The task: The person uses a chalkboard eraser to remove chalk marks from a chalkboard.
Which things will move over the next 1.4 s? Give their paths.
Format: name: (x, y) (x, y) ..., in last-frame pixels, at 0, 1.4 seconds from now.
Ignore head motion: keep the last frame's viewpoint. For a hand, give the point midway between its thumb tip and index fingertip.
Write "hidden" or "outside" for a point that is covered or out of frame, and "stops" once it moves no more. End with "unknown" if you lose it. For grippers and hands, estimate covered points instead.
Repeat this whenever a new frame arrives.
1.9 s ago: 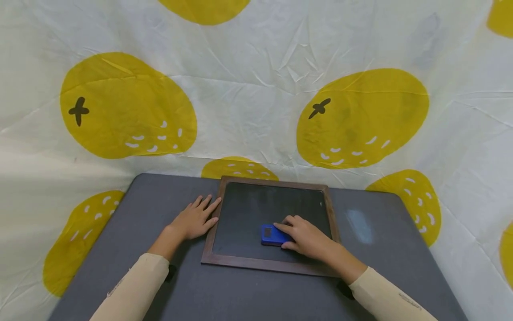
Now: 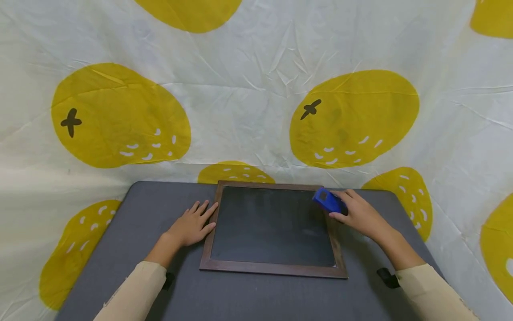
blue chalkboard eraser: (329, 202) (358, 216)
right hand: (337, 205) (369, 222)

